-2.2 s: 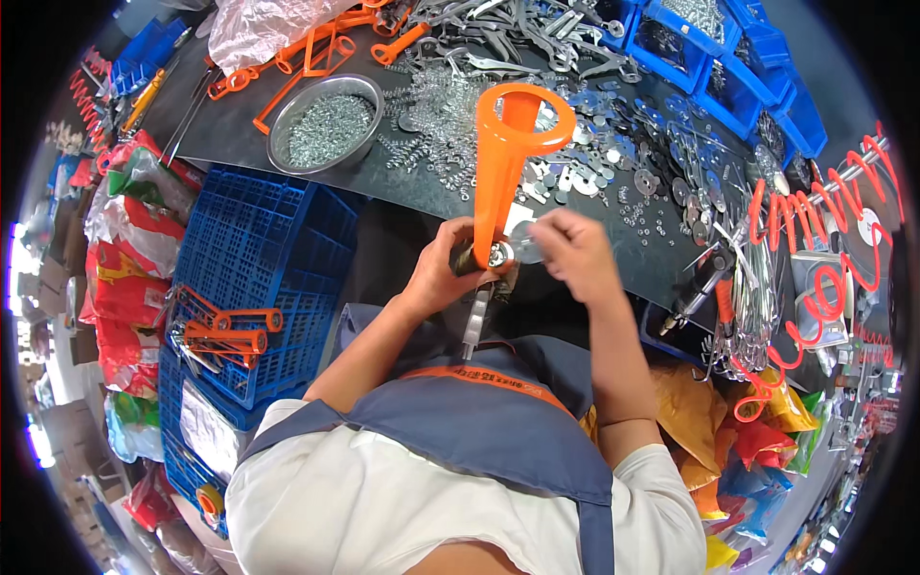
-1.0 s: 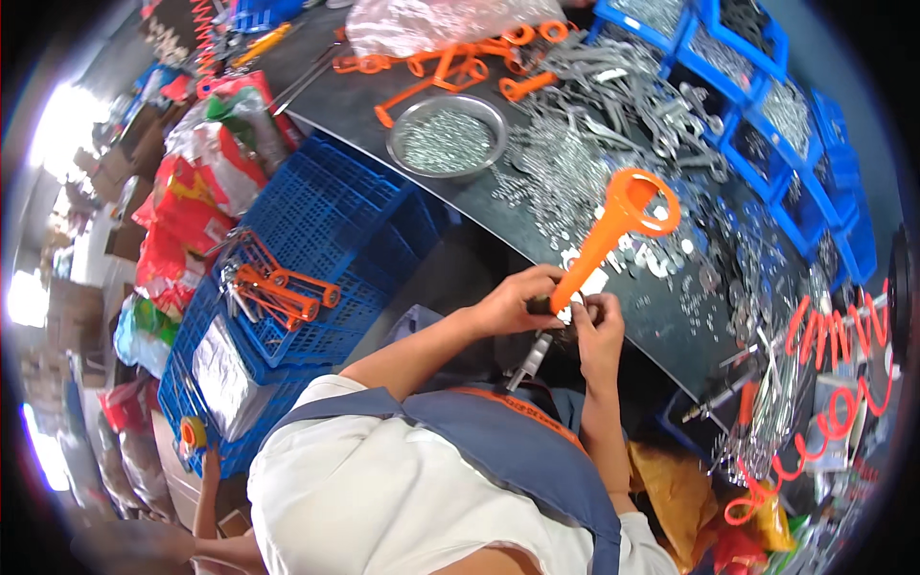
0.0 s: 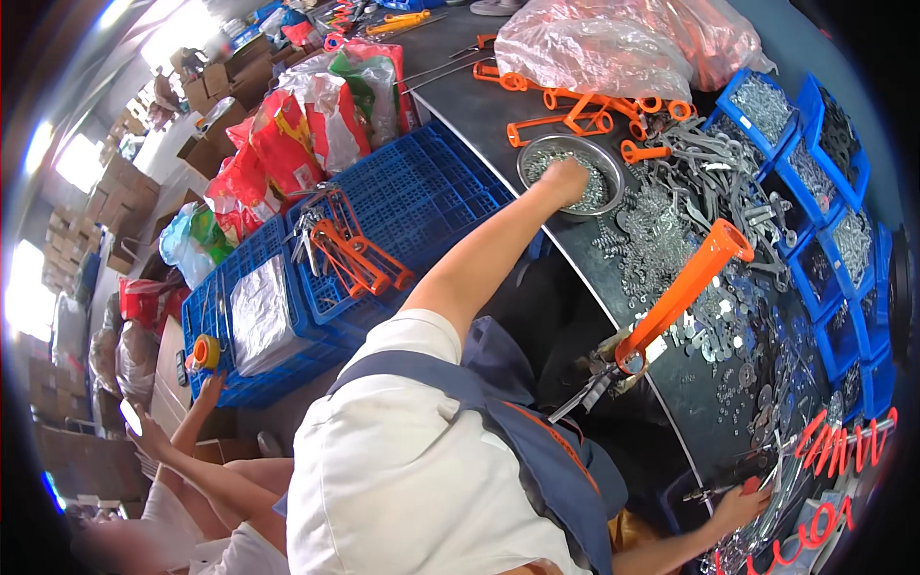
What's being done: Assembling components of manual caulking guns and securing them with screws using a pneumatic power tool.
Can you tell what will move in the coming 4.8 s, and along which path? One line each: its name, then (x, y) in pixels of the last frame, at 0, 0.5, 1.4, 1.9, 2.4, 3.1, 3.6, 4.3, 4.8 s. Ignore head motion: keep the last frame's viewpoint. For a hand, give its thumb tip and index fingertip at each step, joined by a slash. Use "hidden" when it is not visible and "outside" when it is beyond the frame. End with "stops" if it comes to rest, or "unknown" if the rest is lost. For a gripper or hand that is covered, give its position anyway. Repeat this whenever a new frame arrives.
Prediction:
orange caulking gun: (667, 312) (667, 312) (667, 312) (667, 312) (661, 315) (660, 315) (658, 338) (668, 329) (670, 329)
orange pneumatic screwdriver: (749, 489) (750, 496) (727, 559) (685, 464) (682, 465) (708, 451) (696, 398) (706, 357) (696, 446)
left hand: (578, 193)/(578, 184) (581, 151)/(576, 158) (596, 345)/(603, 346) (610, 370)/(615, 373) (620, 377)/(620, 381) (605, 373)/(617, 363) (612, 380)/(613, 374) (610, 377)/(618, 372) (581, 343)/(592, 347)
right hand: (748, 486)/(769, 477) (751, 475)/(763, 468) (716, 538)/(735, 524) (659, 479)/(663, 443) (661, 474)/(662, 460) (677, 467)/(684, 439) (674, 424)/(672, 407) (689, 394)/(688, 376) (654, 469)/(664, 440)

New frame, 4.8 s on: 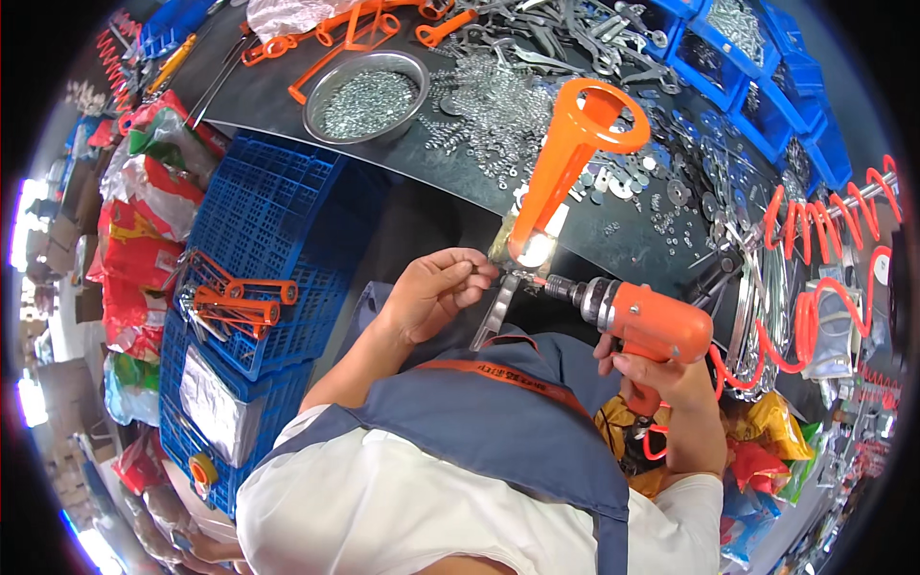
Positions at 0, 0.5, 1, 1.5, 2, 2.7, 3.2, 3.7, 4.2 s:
orange caulking gun: (549, 194) (549, 194) (549, 194) (549, 194) (549, 194) (567, 196) (556, 192) (550, 192) (586, 199)
orange pneumatic screwdriver: (650, 322) (628, 321) (614, 322) (619, 324) (636, 318) (591, 235) (771, 315) (738, 302) (738, 302)
left hand: (463, 259)/(479, 255) (470, 265)/(478, 268) (472, 270)/(484, 275) (472, 259)/(486, 275) (485, 263)/(488, 258) (542, 269)/(526, 228) (417, 97)/(389, 68) (550, 259)/(579, 200) (575, 221)/(563, 187)
right hand: (615, 360)/(610, 321) (592, 357)/(587, 320) (582, 358)/(574, 326) (584, 359)/(579, 325) (606, 350)/(602, 315) (602, 282)/(593, 254) (765, 310)/(771, 304) (620, 299)/(623, 293) (543, 257)/(513, 260)

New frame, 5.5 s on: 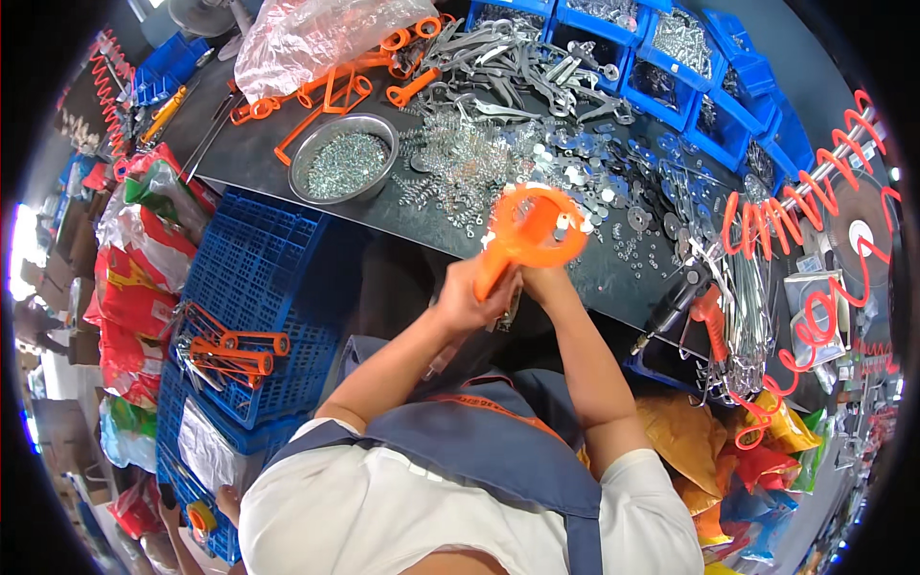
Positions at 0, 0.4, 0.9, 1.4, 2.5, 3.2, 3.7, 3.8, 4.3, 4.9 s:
orange caulking gun: (506, 259) (494, 249) (491, 254) (483, 245) (473, 234) (490, 232) (531, 221) (545, 223) (534, 211) (529, 207)
black pneumatic nut driver: (671, 308) (671, 308) (671, 308) (671, 308) (722, 277) (686, 245) (724, 127) (718, 108) (637, 62) (594, 53)
left hand: (505, 276)/(507, 267) (511, 268)/(514, 262) (511, 271)/(514, 259) (509, 268)/(509, 260) (505, 250)/(508, 244) (514, 248)/(515, 245) (528, 260)/(533, 239) (543, 256)/(547, 233) (548, 227)/(541, 208) (528, 199)/(543, 189)
right hand: (506, 252)/(505, 234) (517, 243)/(524, 232) (518, 250)/(522, 243) (527, 219)/(529, 201) (707, 263)/(720, 240) (660, 236)/(670, 231) (752, 85)/(729, 55) (746, 64)/(716, 34) (608, 41)/(595, 26) (561, 39)/(556, 26)

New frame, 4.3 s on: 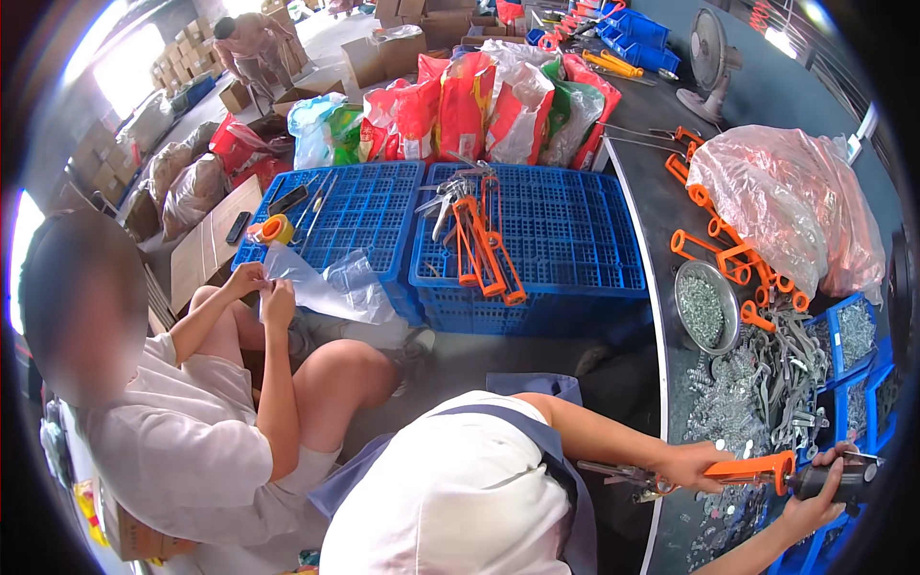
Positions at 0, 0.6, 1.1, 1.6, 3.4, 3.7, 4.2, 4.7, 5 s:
orange caulking gun: (712, 469) (719, 464) (716, 465) (718, 475) (672, 276) (656, 317) (563, 377) (536, 262) (481, 219)
black pneumatic nut driver: (834, 482) (833, 459) (843, 462) (831, 526) hidden hidden hidden hidden hidden
left hand: (715, 490)/(725, 477) (734, 469)/(741, 473) (720, 483)/(732, 480) (718, 494)/(728, 492) (678, 308)/(683, 307) (655, 343)/(669, 326) (519, 368)/(545, 350) (492, 283)/(498, 261) (489, 239)/(468, 215)
right hand: (840, 458)/(845, 444) (835, 436)/(840, 424) (834, 438)/(839, 432) unknown

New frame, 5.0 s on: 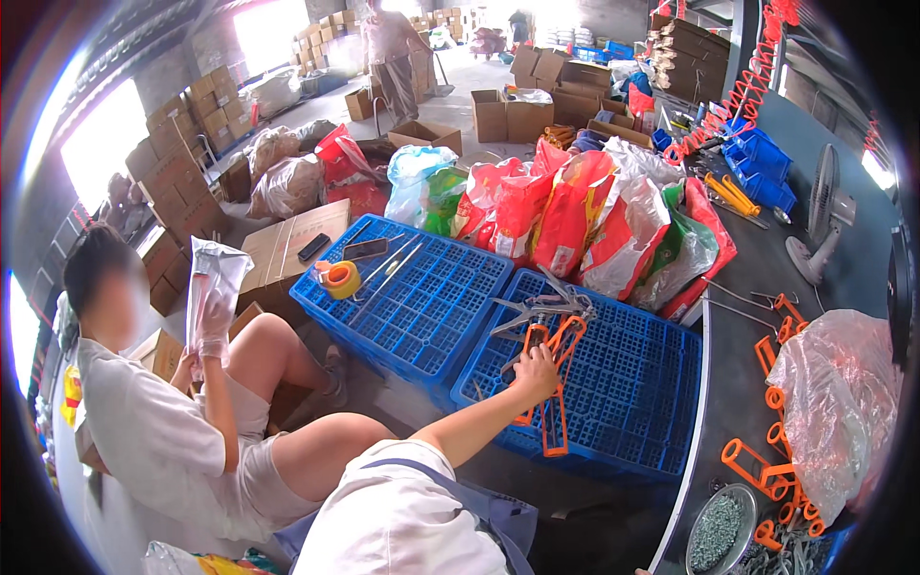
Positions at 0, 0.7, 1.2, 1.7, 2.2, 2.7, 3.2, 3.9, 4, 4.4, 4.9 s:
left hand: (553, 373)/(541, 341) (286, 284)/(262, 297) (376, 292)/(367, 285) (520, 372)/(511, 360) (547, 398)/(537, 392) (631, 504)/(641, 484) outside outside outside outside outside
right hand: outside/(642, 569) (627, 572)/(631, 565) (626, 573)/(630, 567) (629, 573)/(631, 568) outside/(631, 572) outside outside outside unknown

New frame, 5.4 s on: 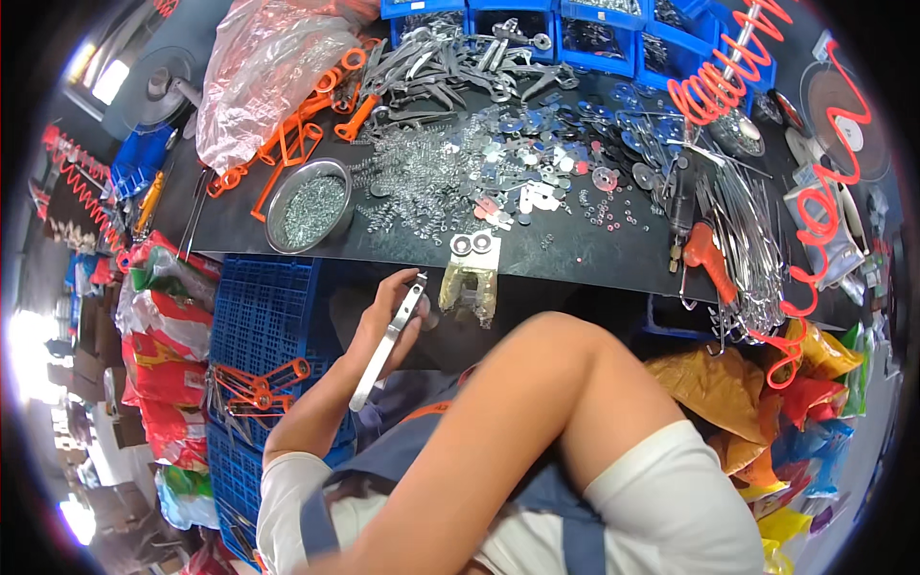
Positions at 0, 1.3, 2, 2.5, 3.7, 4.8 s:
silver metal gun handle: (390, 338) (431, 315) (395, 339) (405, 329) (441, 347) (386, 336)
left hand: (414, 322)/(412, 273) (435, 296)/(419, 276) (381, 288)/(382, 274) (386, 286)/(381, 277) (451, 327)/(438, 291) (384, 302)/(365, 255)
right hand: (361, 569)/(308, 566) (445, 298)/(439, 284) (520, 208)/(516, 205) (467, 242)/(457, 225) (449, 324)/(438, 307) (684, 290)/(693, 278)

